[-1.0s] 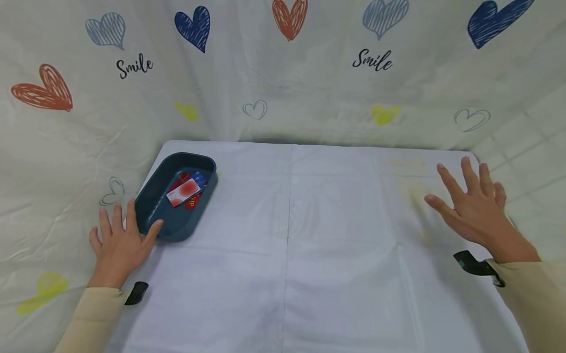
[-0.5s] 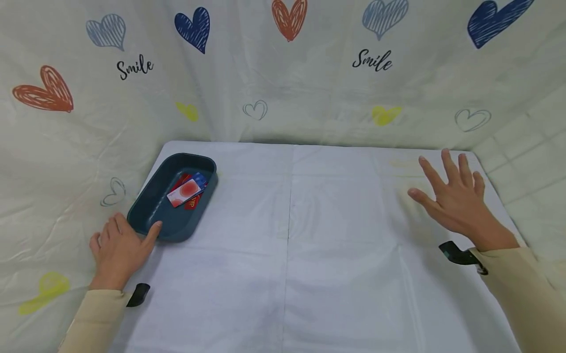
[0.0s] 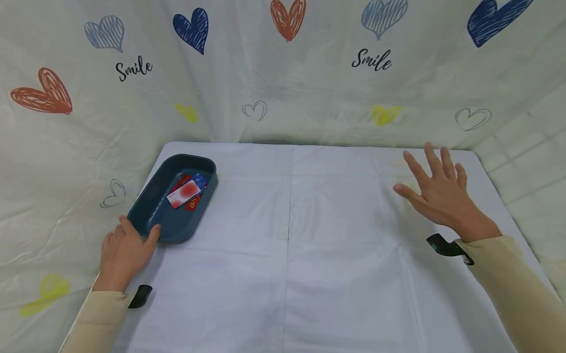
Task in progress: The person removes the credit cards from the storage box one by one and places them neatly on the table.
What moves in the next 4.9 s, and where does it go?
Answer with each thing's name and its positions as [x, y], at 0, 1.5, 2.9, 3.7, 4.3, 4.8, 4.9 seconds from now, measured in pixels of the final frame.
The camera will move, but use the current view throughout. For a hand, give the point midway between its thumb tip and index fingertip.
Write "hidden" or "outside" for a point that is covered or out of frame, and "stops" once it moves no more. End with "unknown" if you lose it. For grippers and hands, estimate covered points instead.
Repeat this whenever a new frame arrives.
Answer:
dark teal storage box: [173, 198] [178, 198] [190, 203] [189, 206] [193, 207] [200, 210] [202, 210]
red and white card: [183, 194] [189, 193] [202, 199] [204, 203] [207, 205] [214, 207] [216, 208]
dark blue VIP card: [199, 183] [205, 184] [221, 197] [223, 205] [226, 206] [233, 211] [234, 213]
left hand: [143, 225] [142, 220] [151, 207] [149, 207] [152, 220] [160, 218] [162, 218]
right hand: [410, 169] [339, 161] [250, 170] [231, 178] [243, 187] [252, 193] [253, 193]

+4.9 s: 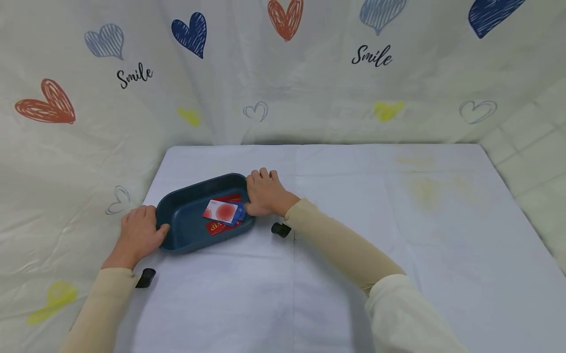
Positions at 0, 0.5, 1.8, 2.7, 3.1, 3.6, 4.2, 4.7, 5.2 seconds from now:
dark teal storage box: [206, 213] [215, 215] [246, 216] [270, 220] [280, 223] [292, 227] [302, 227] [306, 229] [307, 229]
red and white card: [220, 211] [230, 214] [260, 218] [283, 222] [293, 224] [303, 228] [311, 229] stops
dark blue VIP card: [238, 215] [250, 221] [284, 228] [311, 235] [321, 238] [333, 242] [340, 242] [342, 243] [337, 246]
left hand: [167, 222] [175, 219] [206, 217] [230, 217] [239, 219] [250, 220] [257, 221] [262, 222] [262, 222]
right hand: [256, 195] [265, 196] [298, 203] [326, 212] [337, 216] [350, 221] [360, 223] [364, 224] [360, 217]

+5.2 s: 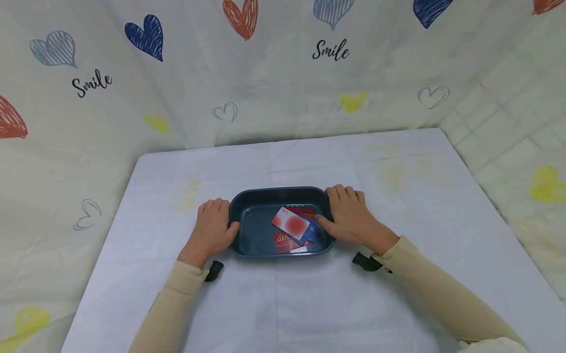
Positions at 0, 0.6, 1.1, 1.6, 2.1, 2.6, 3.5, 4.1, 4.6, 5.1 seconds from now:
right hand: [330, 206] [299, 213] [295, 215] [296, 221] [296, 222] [295, 223] [299, 220] [297, 218] [297, 213] [301, 211]

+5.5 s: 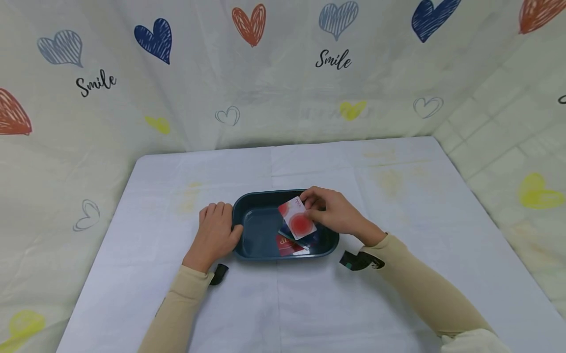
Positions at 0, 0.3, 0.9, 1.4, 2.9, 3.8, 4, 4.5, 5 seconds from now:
red and white card: [297, 218] [301, 214] [318, 200] [328, 192] [350, 188] [346, 196] [346, 199] [345, 202] [344, 206]
right hand: [310, 208] [316, 204] [333, 190] [345, 182] [367, 179] [362, 189] [361, 191] [359, 195] [357, 199]

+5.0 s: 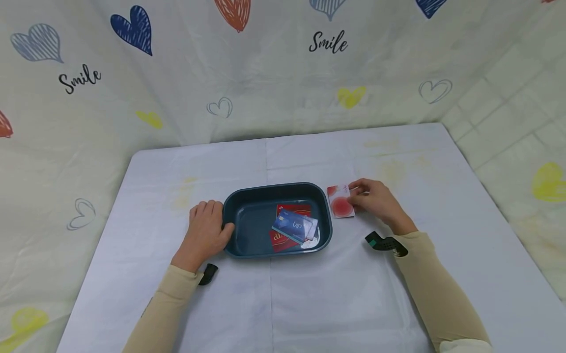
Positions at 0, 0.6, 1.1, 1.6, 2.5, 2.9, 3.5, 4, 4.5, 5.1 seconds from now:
right hand: [356, 194] [357, 193] [358, 192] [349, 187] [302, 208] [293, 219] [291, 225] [291, 226] [293, 224] [294, 221]

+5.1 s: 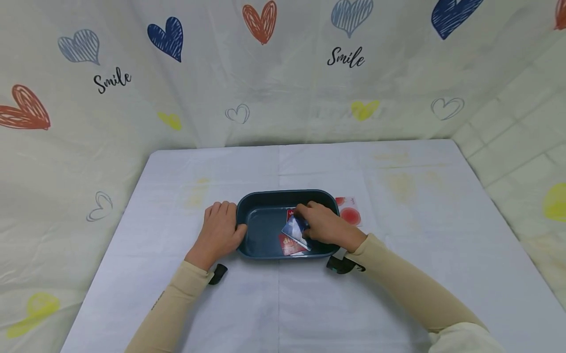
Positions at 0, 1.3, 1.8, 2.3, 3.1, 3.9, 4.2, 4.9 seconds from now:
dark blue VIP card: [298, 231] [299, 237] [298, 236] [299, 235] [302, 228] [310, 217] [319, 209] [342, 194]
right hand: [305, 226] [306, 232] [305, 230] [306, 227] [313, 222] [325, 212] [336, 204] [363, 191]

